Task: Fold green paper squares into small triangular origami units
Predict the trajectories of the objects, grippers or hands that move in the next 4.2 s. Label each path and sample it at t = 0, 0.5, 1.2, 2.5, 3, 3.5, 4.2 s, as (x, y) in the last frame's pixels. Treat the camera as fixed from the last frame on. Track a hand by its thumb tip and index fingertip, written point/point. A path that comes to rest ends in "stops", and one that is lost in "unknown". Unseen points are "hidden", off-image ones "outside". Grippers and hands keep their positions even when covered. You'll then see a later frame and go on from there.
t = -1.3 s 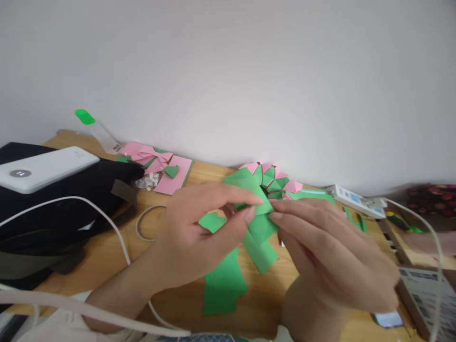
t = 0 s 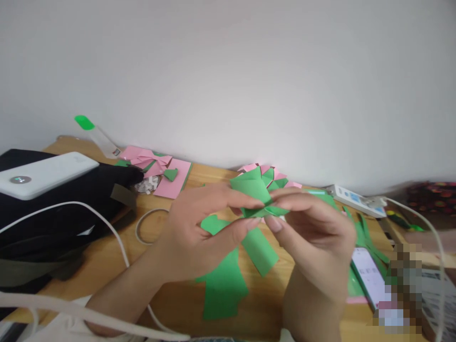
green origami unit: (256, 198) (259, 196) (260, 202) (258, 204) (254, 206) (256, 211) (255, 211)
left hand: (257, 220)/(271, 212) (253, 211)/(274, 193) (253, 220)/(266, 162) (258, 195)/(248, 218) (245, 202)/(261, 199) (252, 207)/(256, 210) (254, 208)/(249, 218)
right hand: (266, 217)/(274, 210) (261, 209)/(271, 183) (258, 209)/(267, 166) (261, 216)/(263, 213) (255, 214)/(259, 215) (252, 211)/(256, 206) (251, 216)/(254, 222)

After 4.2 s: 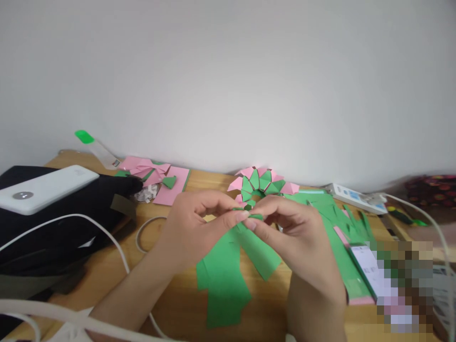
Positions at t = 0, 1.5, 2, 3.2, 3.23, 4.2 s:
green origami unit: (249, 214) (244, 209) (246, 201) (248, 206) (248, 206) (233, 255)
left hand: (248, 211)/(244, 221) (248, 212)/(249, 219) (246, 212)/(248, 193) (244, 216)/(256, 192) (245, 216)/(256, 192) (237, 259)/(229, 263)
right hand: (246, 219)/(249, 224) (254, 205)/(254, 217) (264, 203)/(255, 197) (250, 212)/(246, 215) (250, 211)/(247, 215) (238, 251)/(240, 262)

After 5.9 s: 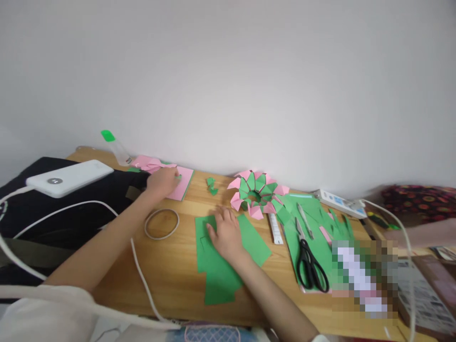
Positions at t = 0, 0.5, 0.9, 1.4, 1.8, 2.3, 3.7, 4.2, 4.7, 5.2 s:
green origami unit: (213, 191) (213, 191) (213, 191) (213, 195) (211, 192) (211, 192) (211, 192) (211, 192) (212, 189) (229, 222)
green origami unit: (177, 175) (200, 182) (198, 189) (193, 192) (198, 204) (208, 218) (231, 238) (199, 218) (196, 186) (198, 188)
left hand: (185, 180)/(182, 176) (194, 184)/(195, 180) (198, 181)/(196, 177) (196, 193)/(195, 189) (194, 209)/(197, 202) (209, 231)/(220, 223) (204, 243)/(219, 226) (190, 215)/(197, 209) (199, 184)/(202, 184) (215, 226)/(220, 230)
right hand: (208, 224)/(210, 212) (212, 228)/(212, 214) (204, 213)/(208, 201) (209, 205)/(208, 196) (213, 204)/(208, 198) (215, 228)/(218, 215) (244, 240)/(245, 228) (205, 218)/(206, 211) (215, 201)/(209, 191) (238, 247)/(235, 220)

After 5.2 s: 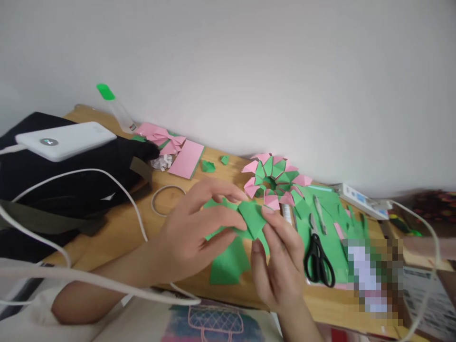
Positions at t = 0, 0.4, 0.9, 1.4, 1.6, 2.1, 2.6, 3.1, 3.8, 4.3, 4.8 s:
green origami unit: (252, 219) (259, 242) (268, 254) (268, 240) (270, 239) (270, 240) (237, 217) (229, 208) (228, 206) (222, 184) (218, 167)
left hand: (235, 222)/(243, 229) (240, 250)/(257, 254) (264, 255)/(269, 266) (266, 258)/(262, 254) (254, 238)/(261, 245) (261, 249)/(255, 249) (230, 223)/(245, 210) (223, 202)/(224, 196) (221, 216)/(228, 209) (226, 174)/(225, 167) (215, 223)/(216, 206)
right hand: (257, 244)/(265, 221) (264, 270)/(277, 256) (290, 262)/(287, 235) (267, 249)/(271, 227) (266, 256)/(274, 231) (271, 242)/(276, 225) (233, 214)/(237, 203) (231, 213)/(238, 194) (227, 216)/(229, 195) unknown

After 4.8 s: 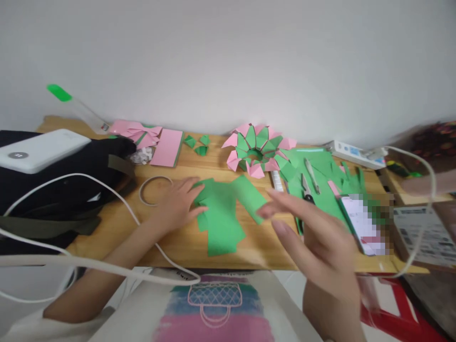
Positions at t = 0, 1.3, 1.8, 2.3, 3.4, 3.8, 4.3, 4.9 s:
green paper sheet: (209, 203) (198, 223) (194, 225) (193, 222) (194, 214) stops
green paper sheet: (227, 224) (229, 248) (227, 239) (401, 332) (266, 224) stops
left hand: (205, 204)/(204, 187) (200, 201)/(201, 181) stops
right hand: (272, 220)/(259, 199) (247, 270)/(236, 261) (245, 258)/(234, 245) (369, 303)/outside (293, 242)/(274, 230) (291, 249)/(275, 232) (295, 245)/(278, 230) (279, 238)/(261, 219)

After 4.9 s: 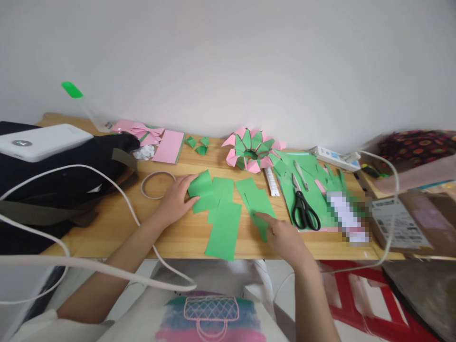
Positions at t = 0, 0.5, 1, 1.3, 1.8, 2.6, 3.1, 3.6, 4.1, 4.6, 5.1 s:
green paper sheet: (203, 191) (203, 191) (199, 192) (209, 177) (231, 134) (248, 126) (239, 141) (245, 145) (244, 148) (243, 147) (244, 143)
left hand: (198, 195)/(199, 175) (198, 195)/(199, 176) (194, 191)/(195, 177) (206, 184)/(199, 160) (238, 122)/(245, 132) (240, 124)/(235, 95) (229, 139)/(245, 121) (244, 141)/(242, 127) (247, 141)/(238, 132) (247, 140)/(239, 129) (240, 127)/(239, 126)
right hand: (275, 229)/(258, 214) (252, 239)/(236, 228) (237, 223)/(225, 204) (218, 187)/(218, 187) (245, 141)/(241, 137) (240, 151)/(240, 156) (253, 151)/(242, 121) (255, 136)/(253, 147) (259, 140)/(260, 142) (259, 142)/(260, 133) (259, 143)/(260, 140)

